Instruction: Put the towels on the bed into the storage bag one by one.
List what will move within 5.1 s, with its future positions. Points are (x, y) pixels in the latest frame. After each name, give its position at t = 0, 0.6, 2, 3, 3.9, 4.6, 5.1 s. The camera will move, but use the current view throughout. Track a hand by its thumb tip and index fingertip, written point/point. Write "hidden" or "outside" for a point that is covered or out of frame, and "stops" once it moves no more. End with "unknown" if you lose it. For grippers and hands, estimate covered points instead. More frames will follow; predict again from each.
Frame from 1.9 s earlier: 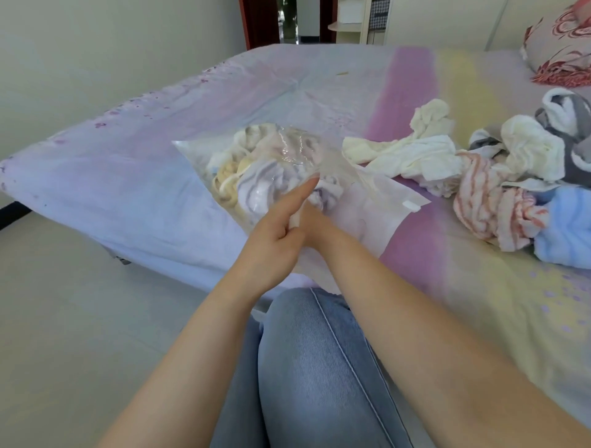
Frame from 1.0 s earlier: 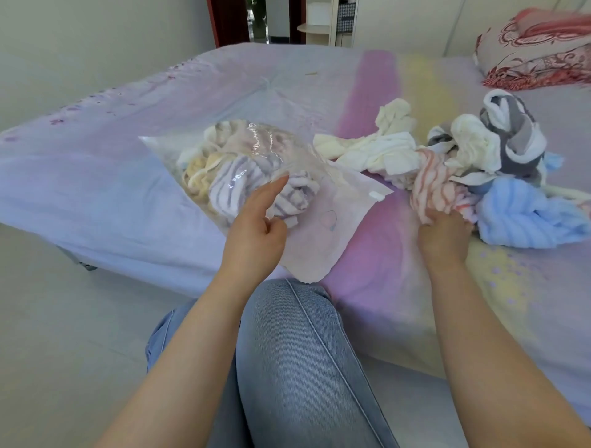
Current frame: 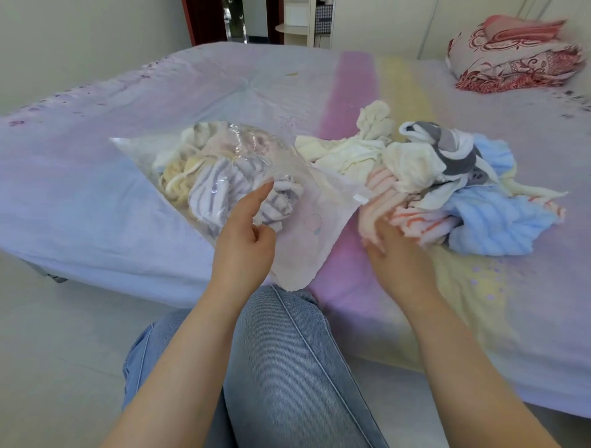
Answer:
clear plastic storage bag: (249, 192) (241, 188) (236, 184) (245, 188) (244, 191) (234, 193) (234, 193)
peach striped towel: (385, 208) (312, 259) (282, 269) (262, 197) (272, 221) stops
blue striped towel: (497, 220) (497, 220) (497, 220) (497, 220) (497, 220) (442, 246) (356, 279)
white towel with orange stripes: (427, 224) (427, 224) (427, 224) (427, 224) (402, 250) (385, 271) (470, 269)
left hand: (258, 230)/(270, 181) (260, 231)/(268, 176) (241, 227)/(255, 181) (224, 238)/(221, 172) (248, 242)/(253, 194) (346, 276)/(349, 259) (348, 320)/(333, 229)
right hand: (368, 240)/(373, 239) (282, 295)/(284, 286) (289, 321)/(303, 253) (198, 225)/(227, 180) (391, 250)/(389, 259) (396, 269)/(433, 240) (322, 297)/(336, 228)

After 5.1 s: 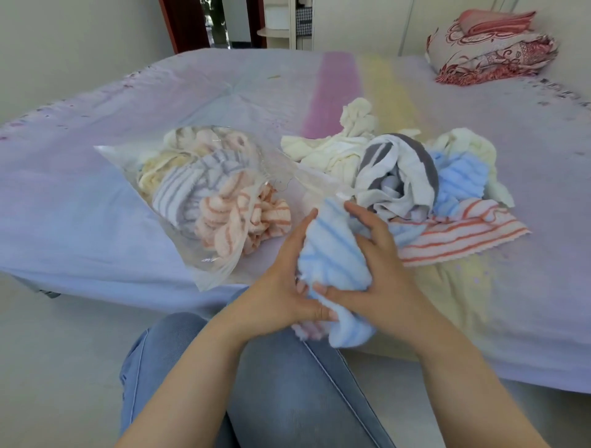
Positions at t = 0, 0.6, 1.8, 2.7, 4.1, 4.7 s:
clear plastic storage bag: (217, 194) (217, 184) (234, 181) (244, 176) (246, 197) (218, 182)
blue striped towel: (334, 263) (305, 292) (233, 160) (262, 161) (224, 161) (224, 161)
white towel with orange stripes: (457, 236) (457, 236) (457, 236) (457, 236) (302, 327) (227, 255)
left hand: (338, 309)/(319, 223) (260, 262)/(257, 249) (202, 200)/(224, 128) (227, 179)/(238, 115) (247, 212)/(263, 145) (230, 204)/(228, 140)
right hand: (309, 287)/(318, 219) (294, 270)/(300, 238) (227, 168)/(234, 163) (217, 189)/(231, 164) (297, 306)/(296, 305) (247, 227)/(229, 213)

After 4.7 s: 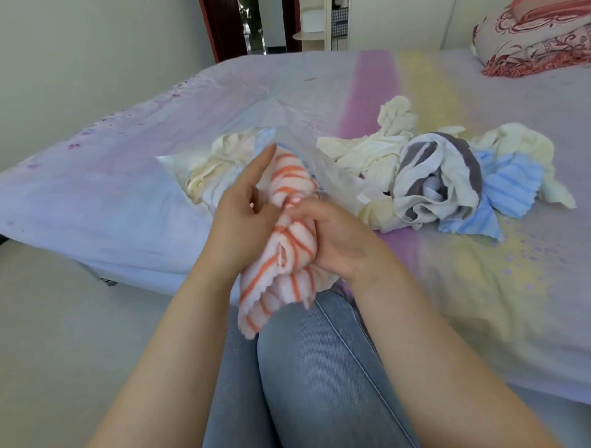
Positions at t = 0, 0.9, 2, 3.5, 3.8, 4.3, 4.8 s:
clear plastic storage bag: (263, 180) (267, 194) (280, 200) (247, 184) (247, 184) (243, 185) (241, 187)
white towel with orange stripes: (284, 240) (260, 186) (210, 161) stops
small cream towel: (380, 214) (380, 214) (380, 214) (342, 218) (288, 260) (271, 189) (238, 211)
left hand: (273, 201)/(272, 141) (243, 212)/(254, 140) (255, 211)/(266, 155) (231, 244)/(208, 237) (287, 246)/(294, 243) (250, 238)/(263, 257) (249, 247)/(262, 267)
right hand: (288, 223)/(271, 210) (244, 198)/(234, 210) (315, 274)/(301, 264) (350, 226)/(343, 215) (291, 242)/(309, 212) (283, 217)/(282, 173) (244, 232)/(239, 203)

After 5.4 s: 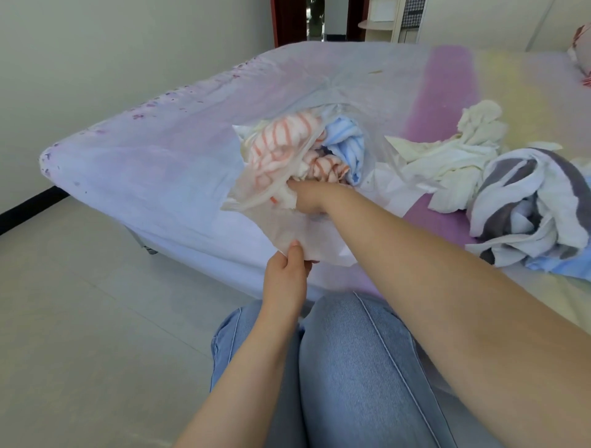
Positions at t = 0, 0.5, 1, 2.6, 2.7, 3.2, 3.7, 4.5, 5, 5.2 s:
clear plastic storage bag: (309, 176) (318, 183) (312, 184) (312, 184) (312, 184) (310, 178) (308, 191) (316, 174) (330, 188) (336, 190)
small cream towel: (284, 192) (305, 200) (305, 200) (305, 200) (305, 200) hidden hidden hidden hidden hidden
gray and white striped towel: (531, 205) (536, 200) (509, 235) (426, 273) (414, 260) (321, 219) (298, 196) (309, 172) (319, 192) (319, 192)
blue striped towel: (565, 266) (565, 266) (565, 266) (565, 266) (565, 266) (565, 266) (565, 266) (565, 266) (565, 266) outside
left hand: (295, 240)/(310, 267) (330, 243)/(332, 266) (369, 258)/(385, 289) (400, 274)/(404, 245) (382, 297)/(407, 273) (318, 258)/(314, 279) (312, 254)/(320, 273) (315, 260)/(303, 290) (345, 252)/(345, 268) (362, 255)/(359, 268)
right hand: (300, 205)/(286, 179) (473, 238)/(501, 205) (408, 264)/(402, 257) (454, 256)/(427, 245) (429, 253)/(413, 251) (343, 225)/(324, 187) (304, 220)/(300, 175) (281, 204)/(288, 163) (459, 207)/(460, 189) (522, 253)/(555, 234)

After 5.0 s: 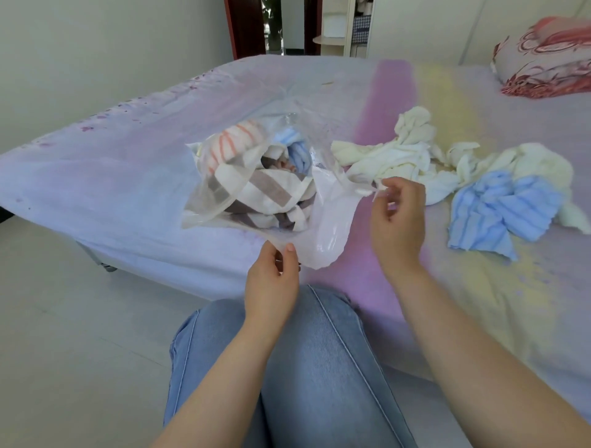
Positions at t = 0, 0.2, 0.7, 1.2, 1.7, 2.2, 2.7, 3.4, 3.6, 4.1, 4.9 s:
clear plastic storage bag: (272, 185) (278, 187) (273, 181) (273, 181) (273, 181) (266, 181) (263, 184) (259, 189) (264, 190) (258, 178) (275, 186)
blue striped towel: (501, 211) (508, 205) (415, 256) (429, 238) (356, 255) (289, 185) (273, 212) (249, 208) (261, 205) (244, 188) (260, 209)
left hand: (288, 242)/(291, 257) (305, 244)/(304, 257) (370, 300)/(355, 251) (338, 281)/(339, 259) (285, 258)/(293, 309) (282, 272)/(296, 295) (282, 266)/(297, 284) (265, 255)/(281, 281) (270, 256)/(286, 283) (254, 251)/(271, 280) (288, 229)/(301, 246)
right hand: (384, 195)/(383, 179) (448, 235)/(473, 216) (377, 276)/(370, 274) (429, 245)/(449, 239) (379, 225)/(365, 208) (265, 181)/(267, 177) (269, 224)/(268, 177) (258, 215)/(254, 199) (253, 224)/(254, 230) (241, 202)/(237, 191) (371, 202)/(373, 195)

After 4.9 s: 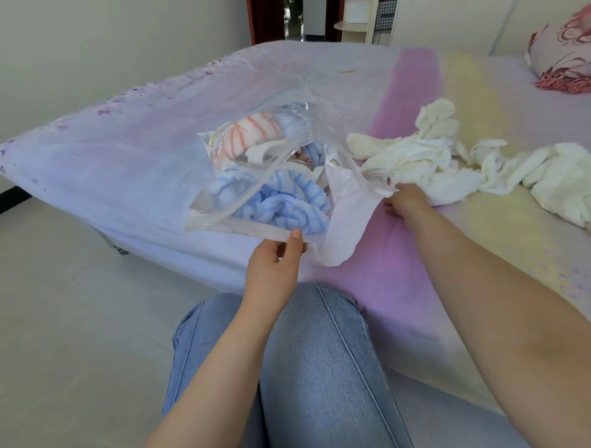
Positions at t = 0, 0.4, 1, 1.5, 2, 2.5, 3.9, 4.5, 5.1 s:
clear plastic storage bag: (284, 180) (280, 184) (280, 184) (280, 184) (265, 183) (268, 182) (293, 184) (293, 184) (272, 185)
off-white towel: (429, 180) (421, 231) (376, 277) (358, 240) (288, 173) (301, 145) (320, 171) stops
off-white towel: hidden (435, 185) (435, 185) (435, 185) (435, 185) (435, 185) (435, 177) (406, 276) (320, 214)
left hand: (296, 226)/(309, 244) (313, 232)/(333, 260) (358, 282)/(342, 269) (345, 296)/(367, 265) (280, 253)/(291, 281) (278, 248)/(295, 271) (394, 261)/(404, 274) (410, 273)/(408, 234) (287, 264)/(282, 305)
right hand: (386, 200)/(389, 192) (395, 278)/(378, 263) (401, 266)/(413, 255) (353, 265)/(365, 224) (304, 198)/(294, 178) (302, 167)/(296, 150) (417, 196)/(420, 202) (416, 271)/(415, 235) (302, 232)/(322, 187)

